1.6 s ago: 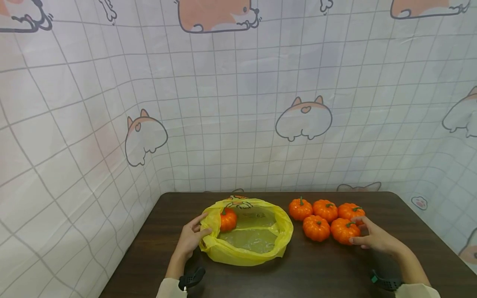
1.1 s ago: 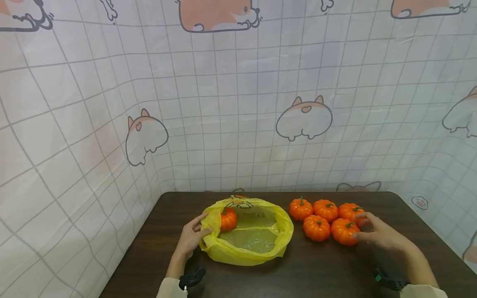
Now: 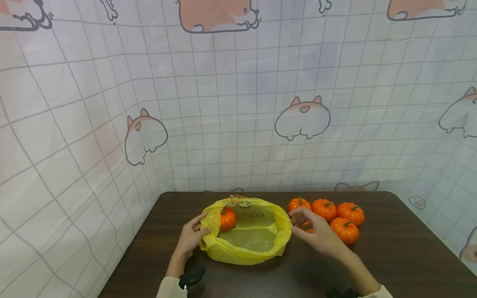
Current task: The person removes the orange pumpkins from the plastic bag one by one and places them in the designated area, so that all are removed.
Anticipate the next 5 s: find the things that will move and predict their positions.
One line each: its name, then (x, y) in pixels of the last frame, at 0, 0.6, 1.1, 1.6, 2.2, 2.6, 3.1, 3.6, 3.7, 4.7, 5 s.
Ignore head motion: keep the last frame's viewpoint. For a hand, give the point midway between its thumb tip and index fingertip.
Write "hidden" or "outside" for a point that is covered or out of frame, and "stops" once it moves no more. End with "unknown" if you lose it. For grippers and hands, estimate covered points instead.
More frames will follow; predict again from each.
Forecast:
small orange pumpkin: (227, 219) (227, 219) (227, 219) (227, 219) (228, 219) (228, 222) (231, 223) (236, 222) (238, 222) (257, 230) (263, 231)
right hand: (287, 219) (252, 222) (234, 220) (229, 215) (228, 215) (229, 217) (232, 219) (240, 218) (241, 218) (260, 226) (266, 227)

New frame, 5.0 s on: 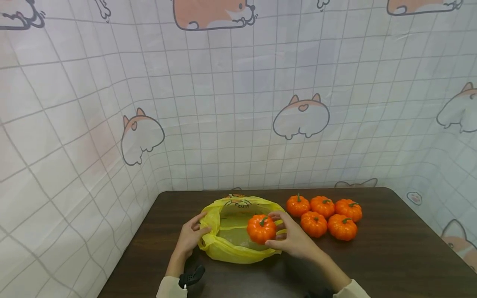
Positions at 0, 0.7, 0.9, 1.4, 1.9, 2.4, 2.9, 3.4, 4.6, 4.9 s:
small orange pumpkin: (262, 229) (275, 231) (279, 232) (292, 235) (307, 236) (314, 238) (325, 241) (331, 243) (334, 247) (334, 247)
right hand: (264, 225) (278, 227) (282, 228) (294, 231) (309, 231) (316, 234) (325, 236) (332, 239) (336, 244) (336, 244)

